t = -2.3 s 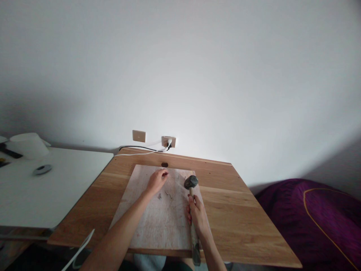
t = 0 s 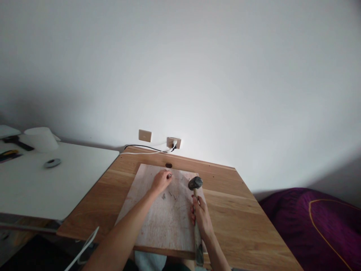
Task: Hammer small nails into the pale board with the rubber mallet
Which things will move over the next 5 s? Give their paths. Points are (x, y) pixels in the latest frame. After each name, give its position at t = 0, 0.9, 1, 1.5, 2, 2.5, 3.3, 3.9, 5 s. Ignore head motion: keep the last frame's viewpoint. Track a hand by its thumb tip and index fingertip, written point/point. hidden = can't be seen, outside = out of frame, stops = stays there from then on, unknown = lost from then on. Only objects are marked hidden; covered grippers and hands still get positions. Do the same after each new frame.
rubber mallet with wooden handle: (196, 197) (183, 183) (182, 182) (182, 183) (179, 180) (185, 183) (184, 181) stops
right hand: (192, 194)/(190, 198) (179, 181)/(180, 185) (179, 180)/(179, 185) (179, 182)/(179, 186) (175, 180)/(176, 184) (182, 181)/(182, 186) (181, 179)/(182, 184) (178, 180)/(180, 183) (177, 182)/(179, 184)

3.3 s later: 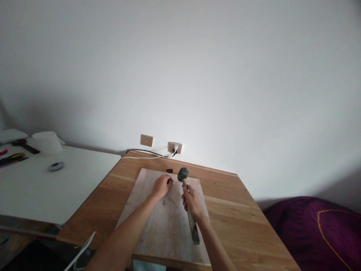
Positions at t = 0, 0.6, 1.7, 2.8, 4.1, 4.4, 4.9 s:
rubber mallet with wooden handle: (185, 187) (183, 185) (182, 187) (189, 198) (189, 189) stops
pale wooden board: (166, 212) (166, 212) (166, 212) (166, 212) (171, 205) stops
left hand: (171, 181)/(172, 183) (171, 181)/(171, 182) (170, 182)/(172, 183) (171, 183)/(172, 174) (171, 188)/(170, 177) (168, 195)/(176, 192) (180, 205)/(182, 207)
right hand: (181, 185)/(183, 189) (179, 185)/(180, 189) (178, 188)/(180, 190) (186, 202)/(185, 197) (194, 201)/(192, 197) stops

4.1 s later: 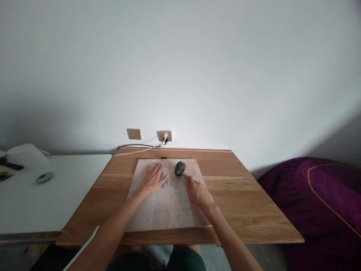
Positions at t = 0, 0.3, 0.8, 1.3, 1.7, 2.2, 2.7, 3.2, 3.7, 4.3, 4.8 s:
small metal nail: hidden hidden hidden hidden hidden (170, 180) (161, 165) (163, 161) stops
left hand: (166, 176)/(164, 166) (163, 183)/(170, 179) (175, 190)/(178, 191) (175, 184)/(176, 187) (169, 175)/(173, 175) (167, 180)/(169, 184) (159, 167)/(162, 165) (162, 165)/(165, 160) stops

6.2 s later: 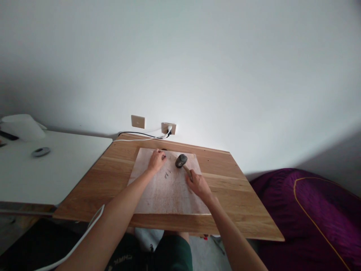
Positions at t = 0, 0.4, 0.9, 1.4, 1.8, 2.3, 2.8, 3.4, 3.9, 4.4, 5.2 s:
rubber mallet with wooden handle: (185, 168) (186, 167) (176, 153) (173, 154) (172, 156) (176, 155) (174, 155) (176, 149) (175, 152) (172, 156) (171, 155)
right hand: (188, 177)/(187, 175) (190, 177)/(190, 179) (178, 162)/(180, 166) (176, 164)/(177, 167) (177, 165)/(178, 167) (179, 164)/(180, 168) (176, 165)/(177, 168) (177, 161)/(178, 165) (178, 164)/(177, 167) (175, 166)/(175, 168) (175, 165)/(175, 167)

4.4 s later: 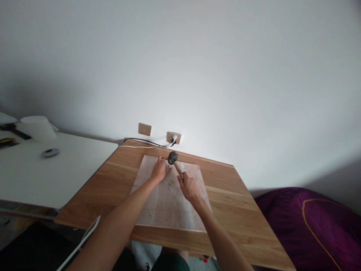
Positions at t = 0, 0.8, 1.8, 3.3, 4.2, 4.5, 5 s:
rubber mallet with wooden handle: (177, 166) (175, 165) (176, 166) (185, 176) stops
left hand: (170, 168)/(168, 161) (171, 168)/(168, 160) (171, 168)/(167, 158) (163, 164)/(166, 163) stops
right hand: (179, 176)/(179, 178) (179, 176)/(178, 177) (179, 177)/(179, 179) (188, 189)/(188, 189) stops

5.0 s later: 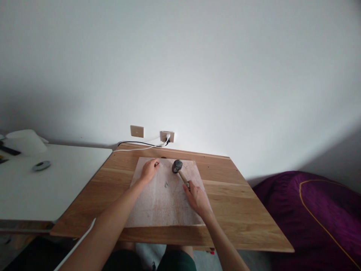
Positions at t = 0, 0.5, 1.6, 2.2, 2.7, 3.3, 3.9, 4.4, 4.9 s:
rubber mallet with wooden handle: (181, 174) (181, 173) (181, 174) (181, 174) (181, 175) (168, 160) (173, 165) (169, 163) (170, 161)
left hand: (158, 165)/(160, 165) (158, 164)/(159, 165) (159, 165)/(161, 166) (159, 165)/(160, 166) (159, 166)/(162, 163) (160, 167)/(160, 158) (159, 166)/(161, 159) (160, 166)/(161, 161) (160, 166)/(160, 157)
right hand: (185, 185)/(185, 185) (185, 186)/(185, 185) (185, 186)/(185, 185) (185, 186)/(185, 186) (185, 186)/(185, 186) (170, 170)/(170, 173) (174, 172)/(174, 177) (170, 174)/(169, 175) (170, 172)/(170, 174)

